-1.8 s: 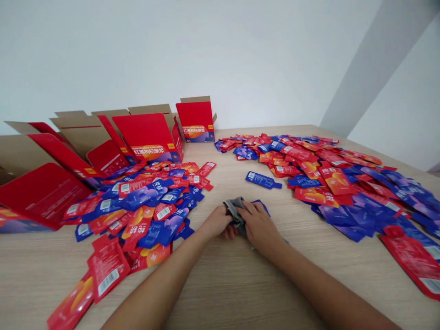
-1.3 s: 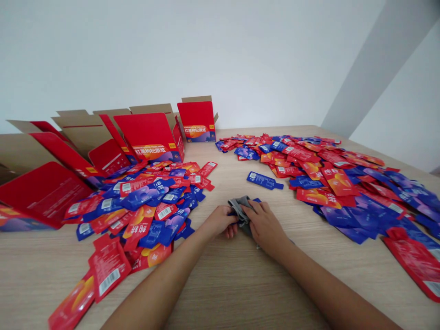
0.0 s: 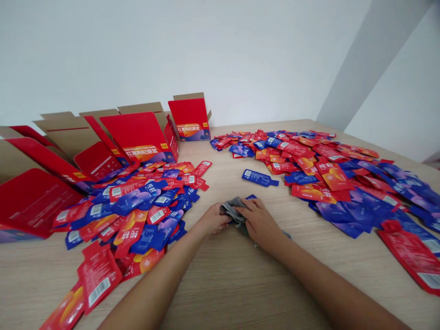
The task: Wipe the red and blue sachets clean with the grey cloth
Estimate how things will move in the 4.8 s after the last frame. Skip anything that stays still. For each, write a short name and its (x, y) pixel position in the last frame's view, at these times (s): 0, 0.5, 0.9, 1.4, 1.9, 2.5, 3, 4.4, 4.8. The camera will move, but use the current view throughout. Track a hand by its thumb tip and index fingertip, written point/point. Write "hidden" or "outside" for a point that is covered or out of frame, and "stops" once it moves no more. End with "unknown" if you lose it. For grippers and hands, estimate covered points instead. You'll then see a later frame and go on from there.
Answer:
grey cloth: (234, 211) (233, 215) (258, 199) (256, 197) (249, 201) (258, 197) (267, 192) (263, 195) (246, 199)
blue sachet: (248, 200) (249, 203) (243, 209) (242, 209) (227, 213) hidden hidden hidden hidden
blue sachet: (258, 178) (258, 178) (258, 178) (258, 178) (258, 178) (258, 178) hidden (232, 208) (234, 212)
left hand: (237, 220)/(237, 215) (237, 218)/(235, 214) (233, 219)/(234, 210) (233, 216)/(235, 210) (231, 205)/(228, 206) (238, 192)/(237, 182) (256, 178)/(251, 181) (241, 218)/(240, 231) (231, 218)/(220, 212)
right hand: (249, 218)/(233, 208) (250, 220)/(232, 210) (270, 203)/(256, 195) (267, 204)/(253, 197) (260, 209)/(248, 199) (266, 199)/(255, 190) (274, 194)/(265, 185) (275, 200)/(263, 191) (260, 207)/(245, 195)

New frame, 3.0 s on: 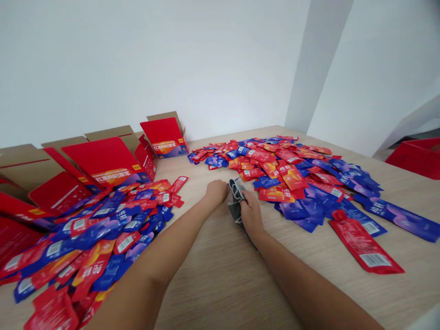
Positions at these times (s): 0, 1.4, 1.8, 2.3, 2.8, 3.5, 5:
grey cloth: (235, 200) (234, 203) (216, 210) (220, 206) (205, 220) (216, 212) (227, 205)
blue sachet: hidden (199, 222) (203, 225) (215, 228) (226, 212) (210, 228) (211, 220)
left hand: (227, 187)/(225, 191) (210, 231)/(212, 243) (203, 231)/(193, 227) (213, 233)/(208, 226) (205, 235)/(207, 224) (205, 230)/(203, 241) (206, 232)/(200, 223)
right hand: (242, 201)/(233, 193) (244, 206)/(234, 199) (229, 216)/(216, 207) (229, 213)/(217, 203) (218, 230)/(205, 219) (230, 217)/(217, 207) (237, 210)/(226, 203)

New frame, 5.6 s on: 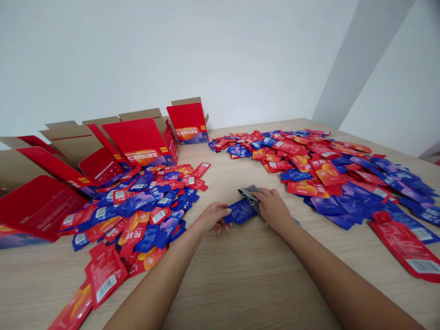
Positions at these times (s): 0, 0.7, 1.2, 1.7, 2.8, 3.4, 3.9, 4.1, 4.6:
grey cloth: (250, 196) (255, 197) (274, 180) (254, 189) (252, 197) (262, 190) (238, 200) (246, 198) (247, 199)
blue sachet: (240, 212) (137, 195) stops
blue sachet: (296, 175) (296, 175) (296, 175) hidden (239, 208) (237, 201) (234, 212) stops
left hand: (233, 211)/(232, 209) (209, 189)/(207, 189) (278, 176)/(279, 174) unknown
right hand: (263, 201)/(250, 192) (264, 196)/(252, 188) (281, 185)/(276, 172) (264, 193)/(253, 181) (261, 200)/(249, 192) (266, 190)/(257, 180) (252, 204)/(239, 199) (256, 205)/(242, 197) (258, 203)/(246, 196)

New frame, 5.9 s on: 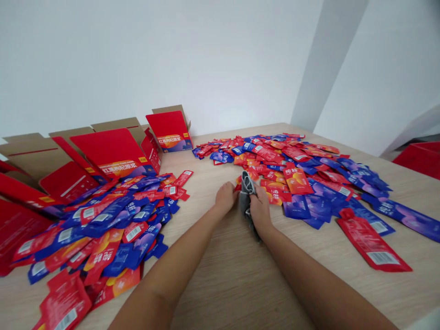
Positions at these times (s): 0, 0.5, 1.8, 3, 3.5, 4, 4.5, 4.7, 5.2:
grey cloth: (246, 194) (205, 216) (236, 201) (211, 216) (249, 192) (227, 211) (234, 202) (234, 202) (225, 206)
red sachet: (239, 186) hidden (200, 218) (202, 216) (187, 217) hidden hidden hidden hidden
red sachet: (273, 196) (273, 196) (273, 196) (273, 196) (259, 186) (222, 219) (218, 216) (217, 219) (219, 224)
right hand: (251, 193)/(245, 185) (216, 228)/(201, 217) (242, 208)/(229, 199) (226, 222)/(210, 214) (255, 198)/(245, 187) (239, 208)/(222, 202) (243, 202)/(228, 192) (244, 202)/(229, 192) (236, 209)/(218, 200)

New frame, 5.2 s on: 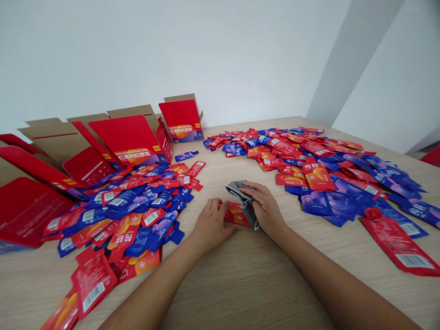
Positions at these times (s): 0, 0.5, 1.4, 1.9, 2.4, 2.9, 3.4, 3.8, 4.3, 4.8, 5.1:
grey cloth: (243, 197) (236, 201) (226, 210) (261, 196) (222, 212) (225, 210) (249, 201) (249, 200) (264, 191) (256, 191) (255, 191)
red sachet: (236, 214) (230, 216) (239, 202) (234, 204) (250, 211) (218, 219) (228, 205) hidden hidden hidden hidden
left hand: (239, 225)/(231, 204) (226, 213)/(218, 215) (227, 219)/(226, 220) (219, 211)/(223, 204) (222, 210)/(215, 206) (220, 210)/(212, 204) (219, 205)/(217, 207) (197, 191)/(199, 190) (250, 182)/(250, 173) (240, 157)/(229, 145) (239, 156)/(235, 148)
right hand: (254, 201)/(237, 191) (248, 207)/(233, 198) (235, 217)/(221, 207) (267, 193)/(254, 181) (236, 217)/(220, 206) (244, 213)/(226, 203) (257, 202)/(241, 190) (256, 199)/(242, 188) (272, 190)/(262, 177) (264, 191)/(255, 176) (264, 191)/(254, 177)

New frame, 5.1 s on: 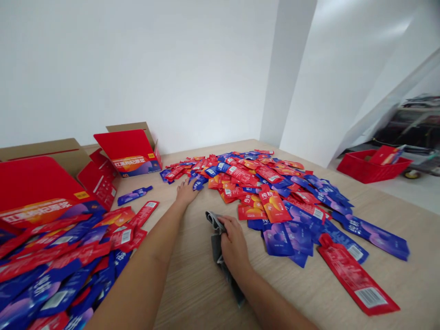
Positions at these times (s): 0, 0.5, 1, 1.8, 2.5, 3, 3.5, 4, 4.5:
grey cloth: (217, 237) (219, 235) (175, 262) (181, 259) (220, 245) (195, 253) (212, 247) (214, 247) (188, 270)
blue sachet: (198, 182) (194, 223) (150, 282) (161, 273) (186, 278) (173, 282) (187, 283) (185, 286) (194, 266)
left hand: (201, 188)/(196, 179) (192, 218)/(195, 212) (169, 263)/(175, 258) (166, 259)/(173, 258) (172, 286)/(188, 255) (175, 270)/(171, 258) (182, 274)/(178, 257) stops
right hand: (226, 234)/(214, 218) (226, 232)/(216, 216) (178, 299)/(163, 273) (196, 280)/(179, 263) (226, 239)/(213, 223) (211, 266)/(194, 255) (211, 261)/(203, 255) (210, 266)/(203, 259) (204, 280)/(189, 262)

